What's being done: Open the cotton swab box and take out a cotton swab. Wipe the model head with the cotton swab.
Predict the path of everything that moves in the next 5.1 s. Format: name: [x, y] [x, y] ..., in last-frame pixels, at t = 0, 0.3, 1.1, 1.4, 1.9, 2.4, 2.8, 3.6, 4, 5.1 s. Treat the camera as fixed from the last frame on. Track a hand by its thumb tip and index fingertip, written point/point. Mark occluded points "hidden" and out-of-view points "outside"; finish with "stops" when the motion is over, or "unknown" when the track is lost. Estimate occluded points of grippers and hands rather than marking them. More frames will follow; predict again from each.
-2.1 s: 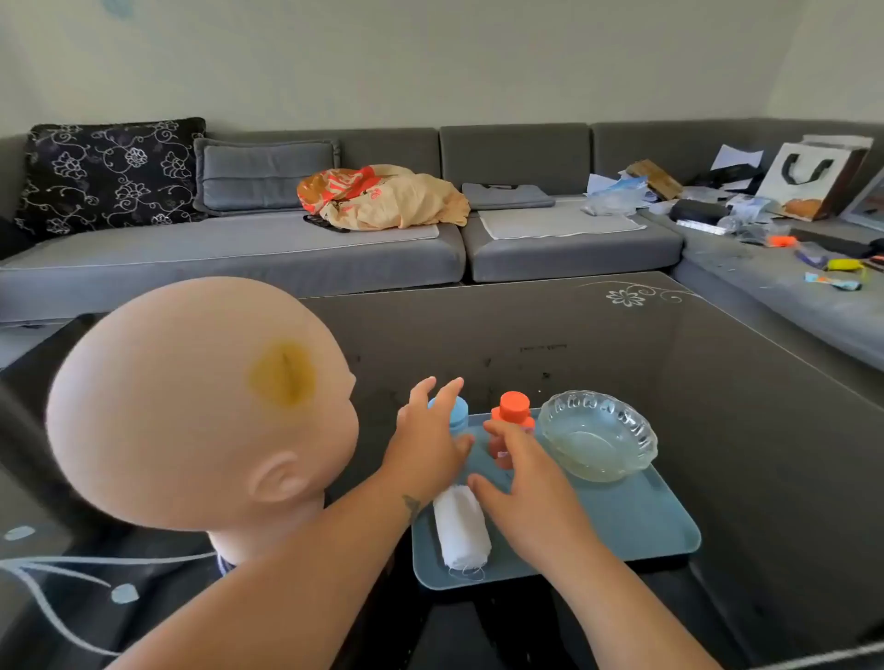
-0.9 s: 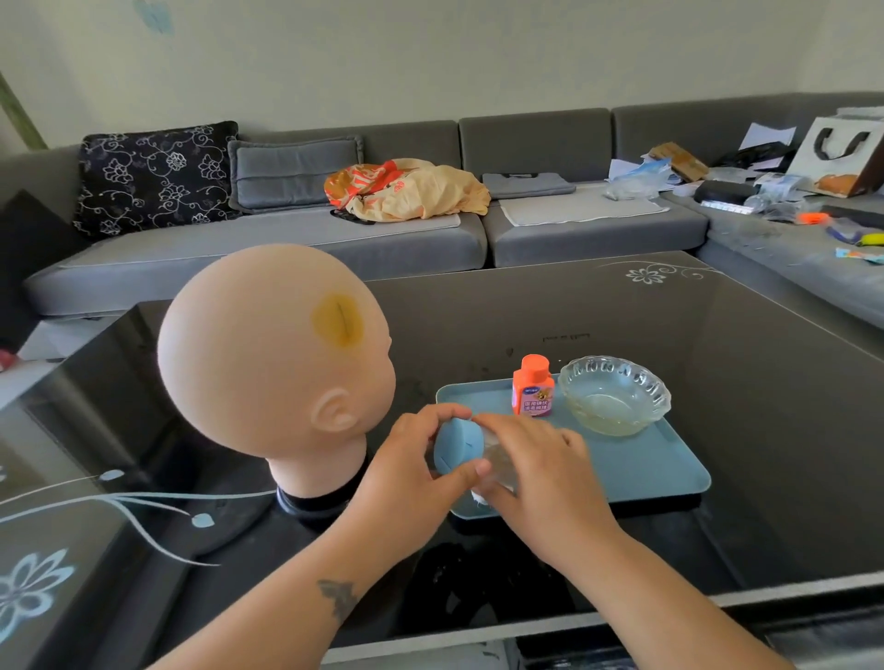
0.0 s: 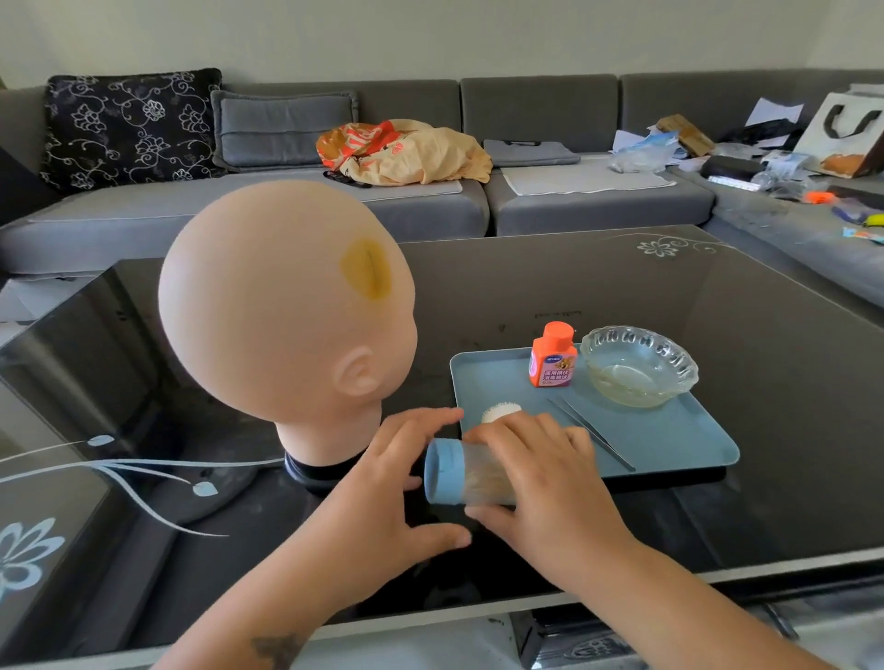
clear cotton swab container: [486, 474] [483, 484] [481, 492] [482, 481] [494, 464] [467, 483] [446, 490] [432, 484] stops
round blue lid: [443, 471] [440, 478] [435, 484] [416, 477] [393, 503] [387, 509] [377, 510] stops
single cotton swab: hidden hidden hidden hidden hidden hidden hidden hidden [465, 453] [470, 374]
left hand: [476, 542]/[467, 420] [458, 502]/[451, 444] [463, 494]/[456, 441] [419, 450]/[432, 444] [421, 516]/[390, 483] [428, 520]/[403, 438] [468, 518]/[449, 448] [463, 506]/[435, 443] [462, 502]/[432, 444] [382, 346]/[362, 299]
right hand: [466, 518]/[467, 446] [465, 527]/[461, 455] [459, 537]/[459, 462] [460, 524]/[470, 453] [468, 493]/[489, 432] [446, 512]/[454, 448] [436, 525]/[437, 449] [452, 486]/[453, 486] [483, 442]/[489, 443] [476, 401]/[457, 373]

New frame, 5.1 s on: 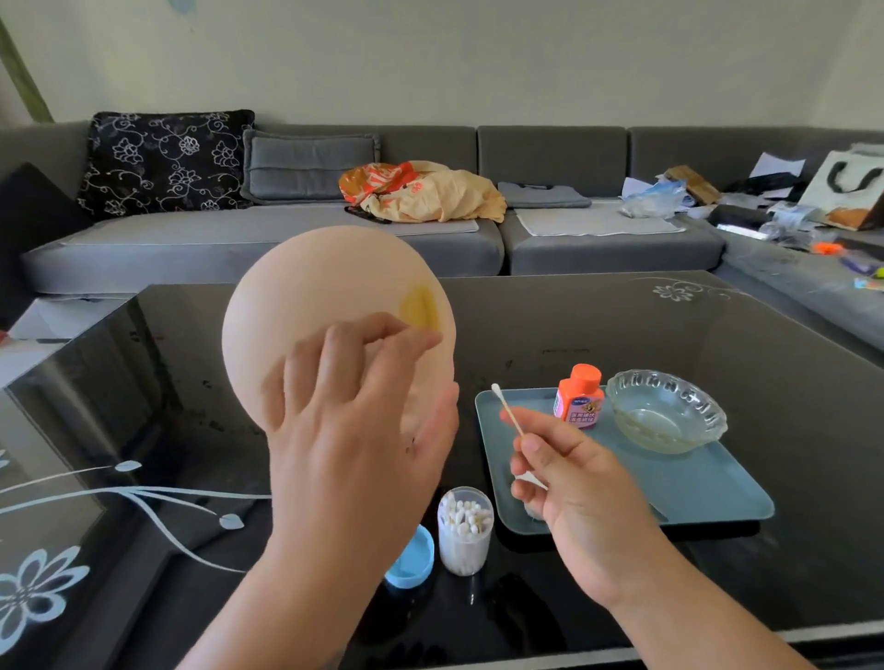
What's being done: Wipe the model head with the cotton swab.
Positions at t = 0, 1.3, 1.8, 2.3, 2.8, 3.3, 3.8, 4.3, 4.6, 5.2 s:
single cotton swab: [512, 417] [441, 316] [443, 293] [444, 313] [444, 328] [442, 345] [528, 344] [648, 366] [662, 390] [662, 411]
left hand: [440, 390]/[422, 344] [400, 355]/[355, 280] [401, 355]/[356, 279] [401, 359]/[357, 280] [401, 357]/[357, 280] [405, 357]/[359, 282] [472, 387]/[456, 323] [525, 519]/[503, 450] [527, 526]/[503, 456] [525, 533]/[502, 458]
right hand: [517, 444]/[500, 416] [458, 326]/[443, 312] [458, 309]/[450, 291] [454, 323]/[446, 311] [453, 340]/[445, 326] [452, 360]/[441, 344] [530, 376]/[531, 367] [652, 386]/[650, 384] [683, 402]/[668, 401] [661, 397]/[649, 392]

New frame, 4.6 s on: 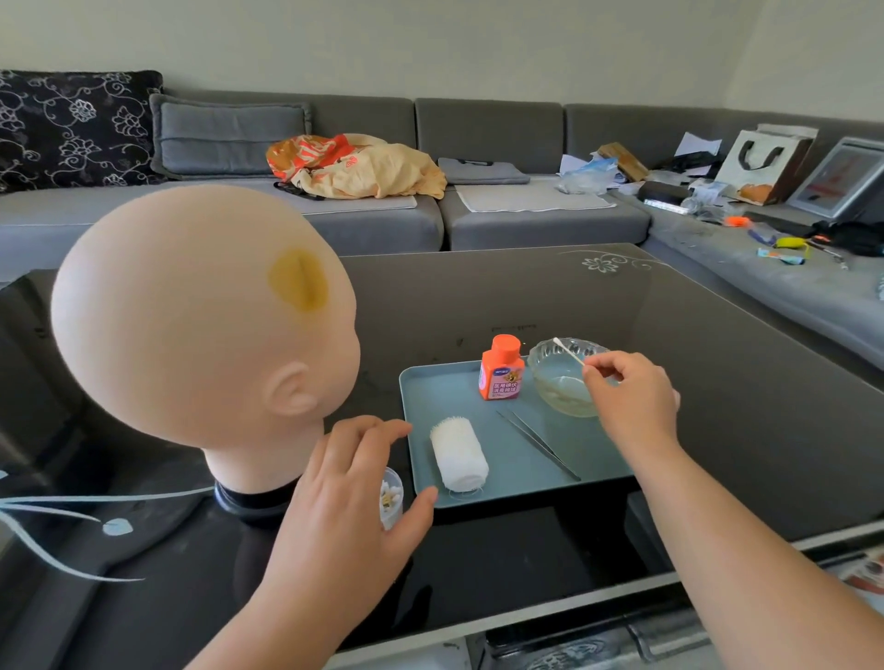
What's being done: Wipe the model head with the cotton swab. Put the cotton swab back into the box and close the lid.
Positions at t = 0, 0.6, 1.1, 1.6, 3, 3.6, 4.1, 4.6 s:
clear cotton swab container: [389, 500] [389, 500] [389, 500] [378, 510] [476, 425] [468, 442] [469, 446] [469, 455]
round blue lid: [324, 542] [324, 542] [324, 542] [329, 534] [417, 413] [414, 428] [416, 435] [416, 446]
single cotton swab: [573, 355] [571, 374] [568, 394] stops
left hand: [432, 499]/[408, 430] [430, 506]/[406, 432] [389, 560]/[355, 451] [363, 545]/[338, 459] [431, 424]/[401, 420] [434, 436]/[413, 390] [437, 450]/[420, 403] [425, 480]/[428, 411]
right hand: [594, 365]/[580, 365] [573, 362]/[563, 357] [424, 460]/[435, 398] [356, 551]/[373, 464] [444, 440]/[463, 398] [429, 471]/[443, 404] [427, 480]/[436, 405] [430, 493]/[430, 416]

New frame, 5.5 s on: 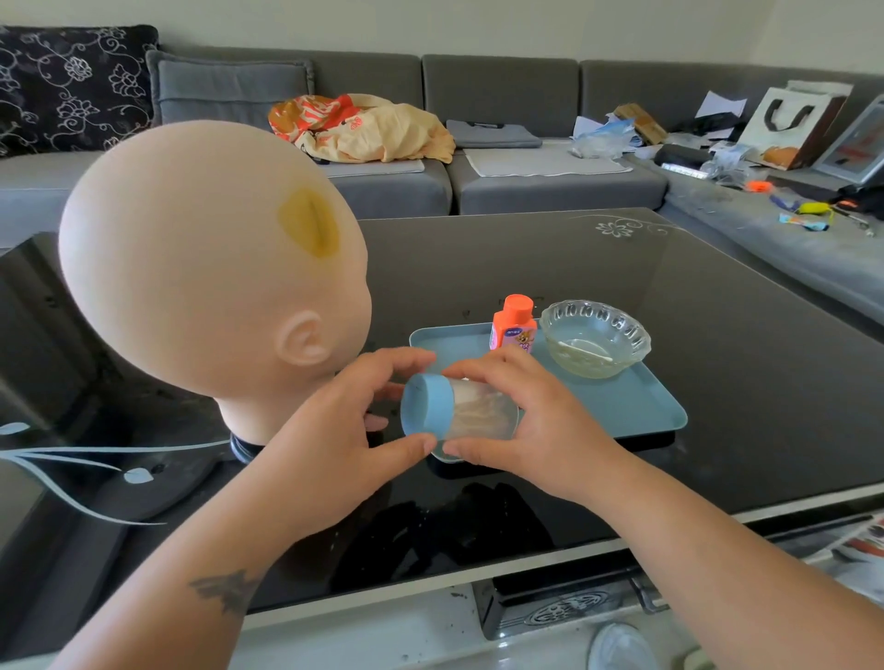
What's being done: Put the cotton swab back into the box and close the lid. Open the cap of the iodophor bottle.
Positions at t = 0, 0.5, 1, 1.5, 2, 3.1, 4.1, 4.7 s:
clear cotton swab container: [481, 412] [480, 412] [479, 422] [474, 344] [445, 340] [452, 343] stops
round blue lid: [427, 407] [425, 407] [425, 421] [473, 304] [448, 310] [453, 315] stops
orange iodophor bottle: [512, 332] [512, 332] [512, 332] [512, 332] [512, 332] [490, 321] [375, 450] [395, 462]
orange bottle cap: [518, 307] [518, 307] [518, 307] [518, 307] [518, 307] [515, 299] [439, 400] [445, 411]
left hand: [447, 450]/[442, 361] [451, 430]/[437, 379] [437, 458]/[450, 385] [426, 398]/[416, 360] [417, 412]/[406, 382] [427, 416]/[419, 376] [458, 465]/[427, 414] [459, 478]/[430, 424]
right hand: [443, 448]/[441, 373] [438, 445]/[439, 371] [439, 463]/[432, 385] [459, 349]/[477, 303] [438, 333]/[457, 322] [505, 313]/[517, 309] [413, 414]/[431, 391] [414, 423]/[429, 398]

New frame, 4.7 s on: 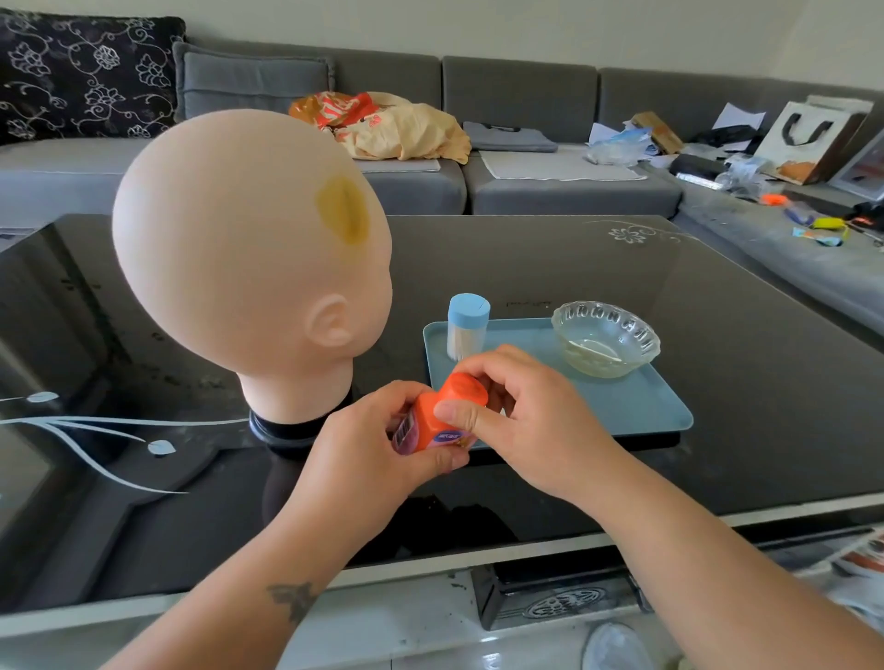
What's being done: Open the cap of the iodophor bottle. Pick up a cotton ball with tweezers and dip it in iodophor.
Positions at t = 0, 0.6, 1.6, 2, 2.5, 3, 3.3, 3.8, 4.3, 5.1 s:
orange bottle cap: [463, 394] [459, 406] [462, 413] [469, 416] [468, 422] [473, 407] [484, 390] [566, 354] [598, 397] hidden
left hand: [472, 460]/[446, 408] [455, 461]/[435, 410] [452, 462]/[431, 407] [454, 464]/[433, 410] [449, 470]/[433, 412] [469, 461]/[452, 409] [459, 457]/[441, 412] stops
right hand: [433, 405]/[447, 383] [441, 404]/[450, 369] [452, 441]/[439, 395] [452, 416]/[454, 403] [446, 396]/[466, 387] [462, 419]/[438, 374] [478, 405]/[453, 367] [552, 356]/[573, 350] [588, 392]/[610, 402] [550, 391]/[562, 391]

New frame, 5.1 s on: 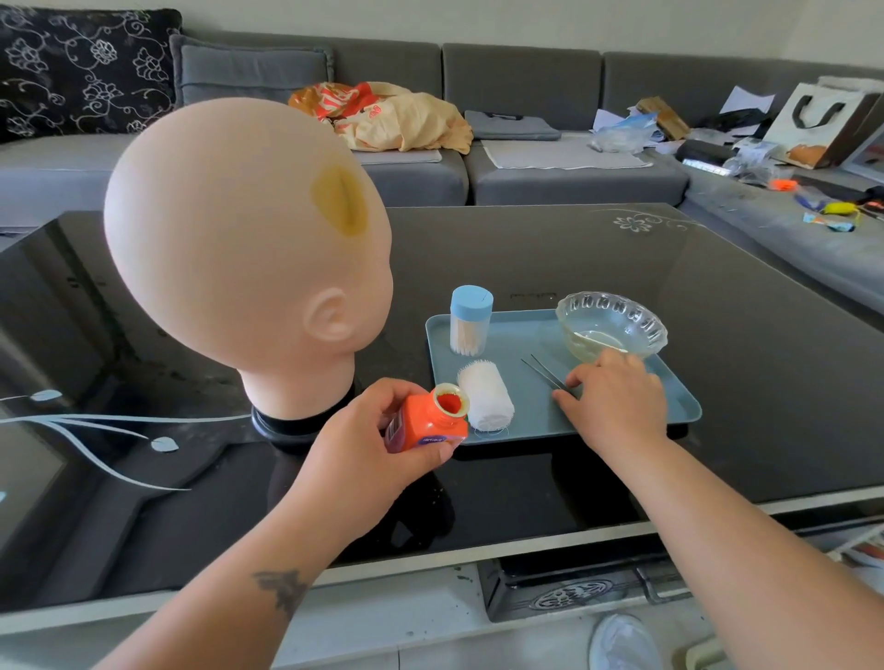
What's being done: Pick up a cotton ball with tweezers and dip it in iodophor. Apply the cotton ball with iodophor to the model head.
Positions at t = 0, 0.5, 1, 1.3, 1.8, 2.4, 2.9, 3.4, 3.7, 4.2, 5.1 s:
orange iodophor bottle: [425, 421] [415, 422] [383, 415] [393, 420] [414, 433] [403, 424] [401, 424] [407, 432] [405, 435] stops
metal tweezers: [554, 378] [530, 340] [483, 394] [473, 412] [466, 430] [470, 410] [475, 402] [463, 402] [459, 389] [451, 289] [345, 128]
brown iodophor-soaked cotton ball: hidden hidden hidden hidden hidden [428, 411] [422, 403] [414, 395] [416, 385] [429, 304] [348, 173]
left hand: [456, 452]/[432, 397] [435, 453]/[425, 403] [405, 440]/[389, 400] [403, 443]/[398, 401] [408, 456]/[412, 408] [416, 445]/[398, 407] [425, 445]/[399, 407] [426, 453]/[405, 415] [425, 453]/[404, 409] [398, 333]/[377, 299] [295, 251]/[261, 176]
right hand: [554, 384]/[567, 383] [547, 352]/[546, 355] [503, 398]/[490, 391] [492, 411]/[486, 414] [477, 426]/[470, 428] [495, 411]/[489, 416] [495, 397]/[482, 395] [479, 404]/[466, 405] [480, 399]/[468, 402] [492, 332]/[479, 318] [424, 203]/[407, 196]

